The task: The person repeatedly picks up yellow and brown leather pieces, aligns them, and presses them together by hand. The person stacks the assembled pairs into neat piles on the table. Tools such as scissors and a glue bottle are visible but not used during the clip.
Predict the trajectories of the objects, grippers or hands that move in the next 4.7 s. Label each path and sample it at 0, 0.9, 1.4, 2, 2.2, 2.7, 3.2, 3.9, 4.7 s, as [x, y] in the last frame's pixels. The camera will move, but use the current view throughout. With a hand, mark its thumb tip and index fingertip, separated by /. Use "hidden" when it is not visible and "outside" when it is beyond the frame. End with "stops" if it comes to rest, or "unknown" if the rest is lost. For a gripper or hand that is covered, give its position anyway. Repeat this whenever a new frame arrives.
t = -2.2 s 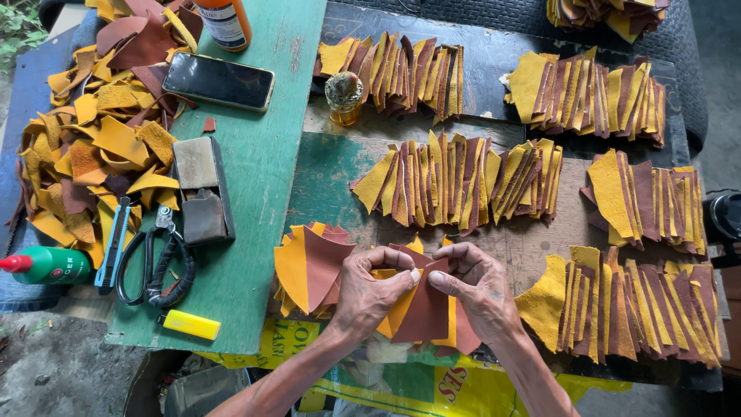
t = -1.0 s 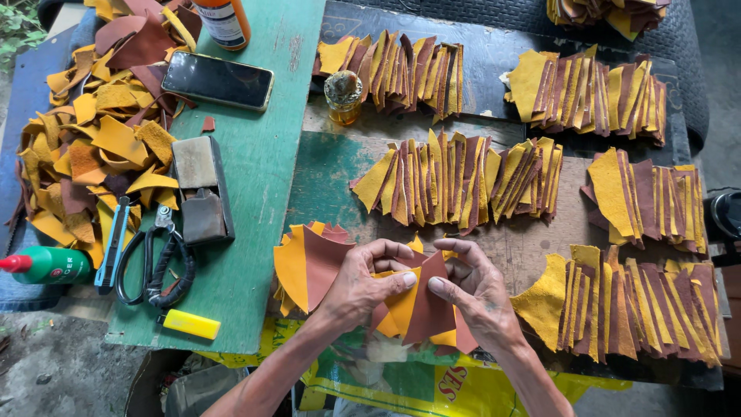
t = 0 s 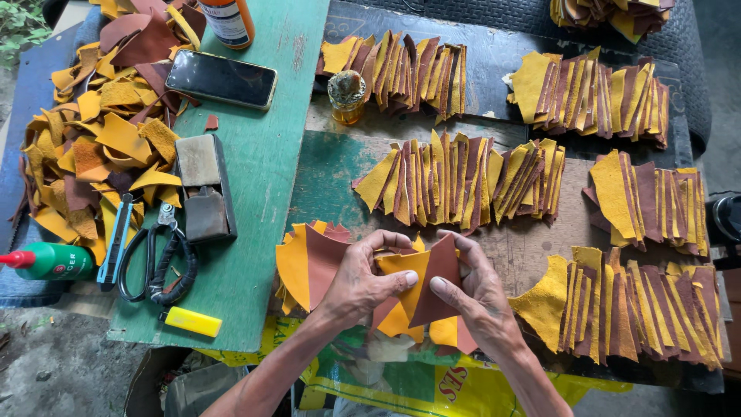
wide yellow and brown leather pair: [424, 280] [421, 286] [422, 282] [429, 273] [425, 274] [401, 258] [356, 267] [341, 256] [242, 214]
left hand: [415, 276]/[410, 247] [416, 280]/[410, 258] [416, 277]/[414, 250] [418, 276]/[408, 239] [414, 277]/[407, 238] [390, 284]/[386, 270] [358, 287]/[348, 279] [351, 286]/[339, 265] [264, 262]/[259, 221]
right hand: [433, 281]/[442, 236] [424, 285]/[437, 239] [431, 288]/[438, 241] [433, 281]/[443, 240] [428, 284]/[440, 238] [399, 291]/[408, 247] [369, 292]/[379, 251] [362, 284]/[378, 241] [360, 255]/[368, 213]

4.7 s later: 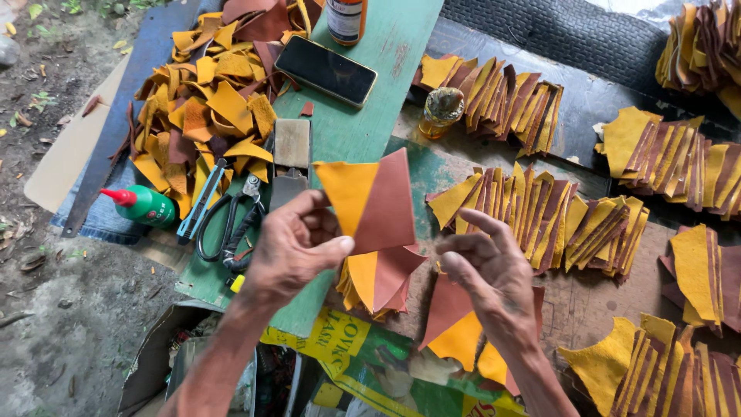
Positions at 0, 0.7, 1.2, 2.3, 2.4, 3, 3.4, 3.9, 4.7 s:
wide yellow and brown leather pair: [370, 203] [378, 265] [391, 274] stops
yellow triangular leather piece: [450, 200] [450, 200] [450, 200] hidden hidden [416, 207] [476, 277] [467, 248] [505, 274]
brown triangular leather piece: hidden hidden hidden [432, 145] [423, 153] [441, 227] [493, 291] [557, 290] [520, 294]
left hand: [354, 250]/[352, 209] [353, 293]/[343, 240] [435, 227]/[450, 200] [421, 153]/[426, 146] [411, 164]/[415, 144] [422, 231]/[420, 227] [475, 276]/[474, 286] [469, 242]/[465, 232] [493, 306]/[519, 254]
right hand: [445, 264]/[456, 223] [389, 300]/[381, 276] [433, 289]/[426, 278] [467, 233]/[464, 218] [466, 233]/[463, 218] [506, 224]/[498, 213] [487, 312]/[505, 255] [576, 320]/[587, 291] [522, 309]/[525, 282]

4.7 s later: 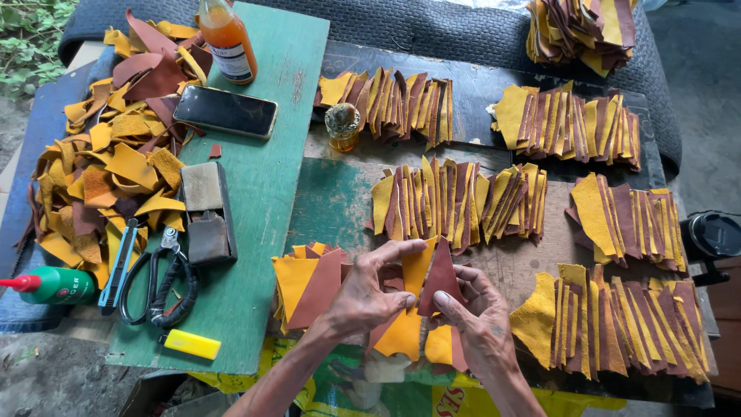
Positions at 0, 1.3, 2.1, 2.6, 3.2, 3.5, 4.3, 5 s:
left hand: [410, 299]/[424, 245] [403, 304]/[418, 238] [406, 301]/[411, 227] [407, 302]/[410, 228] [403, 299]/[406, 228] [406, 298]/[407, 227] [406, 298]/[403, 231] [405, 300]/[403, 233]
right hand: [442, 295]/[444, 270] [428, 304]/[439, 268] [428, 302]/[443, 259] [426, 302]/[443, 261] [424, 305]/[430, 269] stops

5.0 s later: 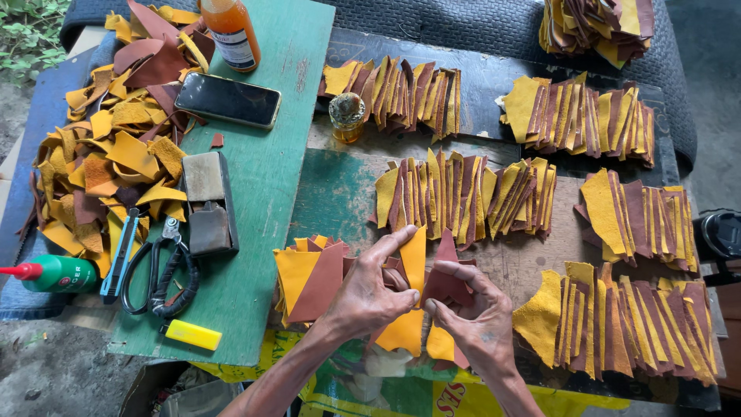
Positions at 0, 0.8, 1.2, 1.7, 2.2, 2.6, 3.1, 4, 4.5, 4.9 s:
yellow triangular leather piece: [413, 258] [416, 260] [415, 263] [422, 270] [423, 280] [422, 283] [422, 282] [420, 281] [416, 309] [417, 308]
brown triangular leather piece: [446, 277] [445, 280] [444, 282] [448, 288] [447, 294] [441, 298] [442, 298] [436, 306] [433, 323] [432, 323]
left hand: [412, 296]/[410, 227] [414, 290]/[412, 229] [413, 292]/[410, 233] [422, 290]/[423, 241] [425, 298]/[432, 255] [429, 295]/[431, 259] [431, 290]/[430, 258] [427, 289]/[430, 262] [430, 281]/[433, 272] [429, 281]/[431, 276]
right hand: [429, 305]/[439, 266] [435, 300]/[443, 267] [432, 303]/[440, 270] [441, 299]/[447, 269] [442, 309]/[445, 275] [443, 304]/[446, 277] [440, 304]/[447, 276] [438, 302]/[443, 275] [445, 295]/[444, 273] [444, 293]/[447, 279]

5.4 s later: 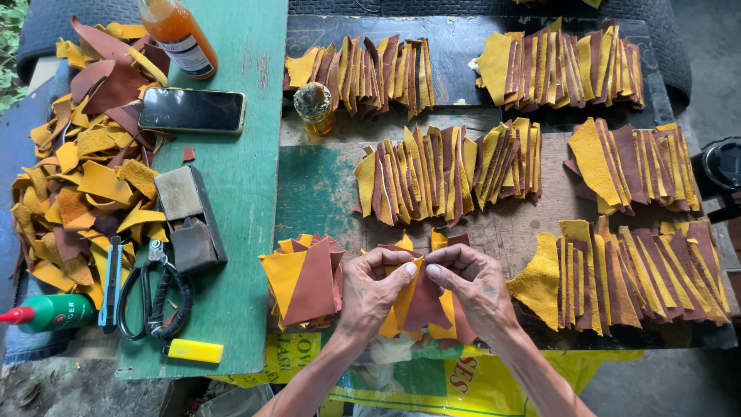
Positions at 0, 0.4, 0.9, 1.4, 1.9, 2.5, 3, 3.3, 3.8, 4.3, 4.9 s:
yellow triangular leather piece: [403, 295] [401, 298] [400, 304] [403, 287] [399, 291] [389, 296] [384, 282] [387, 278] [383, 284] [375, 277] [359, 258]
brown triangular leather piece: [424, 305] [422, 307] [421, 311] [424, 294] [425, 306] [412, 318] [406, 312] [409, 306] [403, 305] [394, 297] [380, 281]
left hand: [412, 266]/[414, 259] [413, 265]/[410, 256] [414, 268]/[412, 263] [409, 255]/[400, 238] [405, 275]/[402, 252] [396, 291]/[390, 263] [391, 282]/[379, 258] [394, 293]/[383, 261] [388, 308]/[377, 269] [380, 301]/[372, 269] [358, 302]/[351, 269]
right hand: [431, 271]/[428, 261] [430, 271]/[429, 257] [427, 273]/[429, 256] [427, 270]/[421, 275] [427, 283]/[422, 285] [415, 296]/[411, 298] [413, 299]/[405, 298] [413, 298]/[411, 300] [406, 302]/[402, 304] [398, 303]/[396, 307] [383, 287]/[380, 288]

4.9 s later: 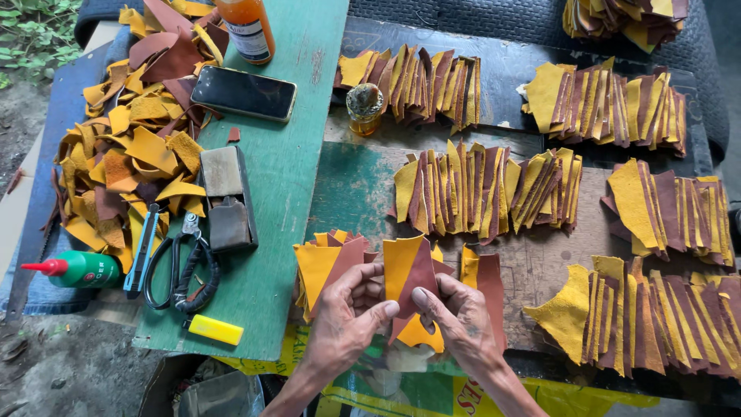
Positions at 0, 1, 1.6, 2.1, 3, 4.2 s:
wide yellow and brown leather pair: [328, 269] [328, 269] [328, 269] [333, 287] [418, 301] [415, 315]
yellow triangular leather piece: [399, 262] [312, 247] [315, 268] [269, 247] [317, 267] [321, 284]
brown triangular leather piece: [418, 287] [337, 280] [339, 291] [300, 263] [341, 290] [342, 301]
left hand: [397, 304]/[391, 272] [313, 293]/[294, 255] [314, 309]/[297, 276] [276, 293]/[256, 261] [314, 310]/[306, 288] [299, 308]/[286, 294]
right hand: [419, 294]/[413, 294] [413, 288]/[409, 266] [384, 301]/[383, 283] [351, 294]/[366, 266] [439, 315]/[448, 279] [399, 189]/[400, 146]

